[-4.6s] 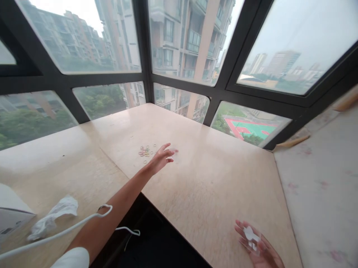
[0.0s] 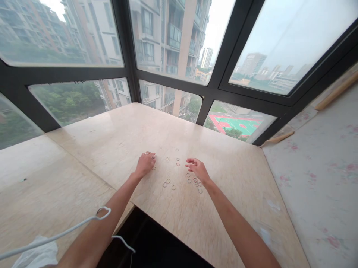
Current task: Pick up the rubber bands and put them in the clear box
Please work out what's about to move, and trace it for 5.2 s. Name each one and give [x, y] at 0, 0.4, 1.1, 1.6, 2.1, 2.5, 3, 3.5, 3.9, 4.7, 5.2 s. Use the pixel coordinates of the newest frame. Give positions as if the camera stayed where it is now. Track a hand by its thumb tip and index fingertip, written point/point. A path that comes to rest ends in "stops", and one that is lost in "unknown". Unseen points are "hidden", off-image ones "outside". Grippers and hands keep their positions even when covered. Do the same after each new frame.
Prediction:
left hand: [154, 159]/[156, 156] [155, 160]/[158, 160] [166, 154]/[169, 154] [180, 166]/[182, 163] [171, 165]/[167, 162] [188, 175]/[189, 167] [165, 162]/[163, 158] [170, 165]/[171, 160] [190, 167]/[191, 160] [183, 166]/[180, 158] [182, 188]/[179, 179]
right hand: [189, 164]/[187, 160] [197, 186]/[195, 177] [196, 180]/[193, 182] [199, 155]/[197, 155] [203, 177]/[200, 172] [195, 185]/[192, 183] [190, 173]/[187, 171] [189, 160]/[186, 160] [194, 151]/[195, 150] [198, 157]/[196, 159] [198, 165]/[195, 163]

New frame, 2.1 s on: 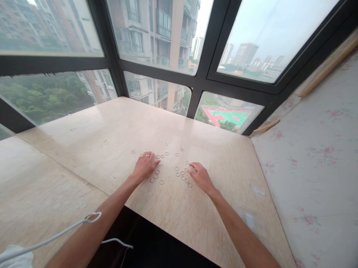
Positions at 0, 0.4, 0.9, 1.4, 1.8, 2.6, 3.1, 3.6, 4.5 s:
left hand: [158, 160]/[155, 157] [176, 169]/[177, 161] [152, 157]/[151, 153] [157, 160]/[159, 156] [179, 161]/[180, 154] [171, 161]/[168, 153] [169, 183]/[167, 174] [182, 197]/[186, 190] [183, 196]/[185, 193]
right hand: [191, 170]/[188, 166] [183, 179]/[180, 177] [178, 167]/[175, 165] [178, 155]/[175, 154] [183, 145]/[184, 144] [187, 150]/[185, 153] [186, 158]/[183, 157] [183, 181]/[178, 180] [224, 226]/[218, 222]

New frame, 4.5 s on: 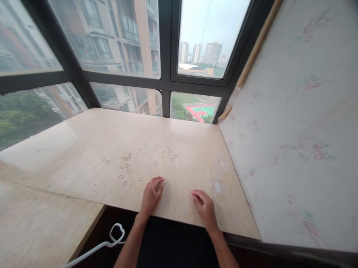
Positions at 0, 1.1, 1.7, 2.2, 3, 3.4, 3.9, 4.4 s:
pink rubber band: [125, 183] [125, 183] [125, 183] [125, 183] [132, 180] [183, 177] [215, 177] hidden
left hand: [161, 183]/[164, 180] [164, 186]/[167, 185] [158, 188]/[162, 185] [126, 188]/[126, 180] [133, 178]/[133, 181] [183, 177]/[182, 175] [216, 177]/[216, 177] [219, 197]/[216, 173]
right hand: [195, 196]/[191, 195] [201, 207]/[196, 205] [194, 205]/[193, 202] [192, 197]/[193, 196] [193, 193]/[193, 192] [195, 192]/[193, 187] [198, 196]/[192, 194] [197, 198]/[193, 201]

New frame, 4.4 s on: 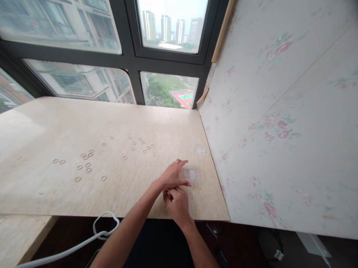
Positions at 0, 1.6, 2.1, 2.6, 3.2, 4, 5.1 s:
pink rubber band: [88, 165] [88, 165] [92, 166] [99, 156] [178, 162] hidden hidden
left hand: [191, 187]/[189, 162] [153, 165]/[158, 162] unknown
right hand: [168, 192]/[164, 195] [86, 163]/[83, 164] [95, 166]/[95, 168] [99, 156]/[102, 156] [177, 160]/[179, 166] [183, 169]/[182, 169] [170, 186]/[178, 198]

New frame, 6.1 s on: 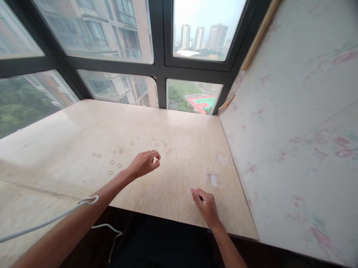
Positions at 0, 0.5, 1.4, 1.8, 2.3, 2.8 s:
red rubber band: [159, 159] [211, 169] hidden hidden hidden hidden
red rubber band: [170, 151] [170, 151] [170, 151] [170, 151] [178, 162] [212, 165]
left hand: [158, 160]/[159, 160] [209, 169]/[212, 172] [183, 169]/[186, 171] [179, 168]/[183, 169] [181, 172]/[186, 172] [181, 169]/[184, 169]
right hand: [193, 190]/[198, 204] [196, 186]/[197, 200] [187, 179]/[186, 186] [169, 151]/[169, 150] [179, 164]/[179, 165] [212, 166]/[210, 166]

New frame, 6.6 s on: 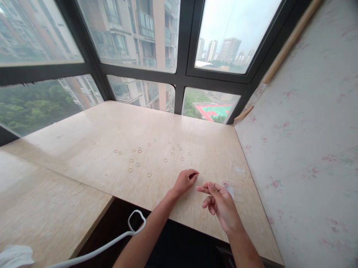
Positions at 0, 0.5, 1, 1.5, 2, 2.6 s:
red rubber band: [139, 151] [139, 151] [139, 151] [139, 151] [138, 152] [205, 164]
left hand: [197, 175]/[200, 175] [186, 174]/[188, 174] [152, 153]/[154, 154] [134, 154]/[136, 152] [139, 154]/[138, 157] [200, 165]/[202, 167]
right hand: [207, 183]/[203, 186] [206, 189]/[204, 193] [199, 195]/[200, 189] [197, 195]/[196, 200] [196, 199]/[194, 197] [196, 201]/[194, 204]

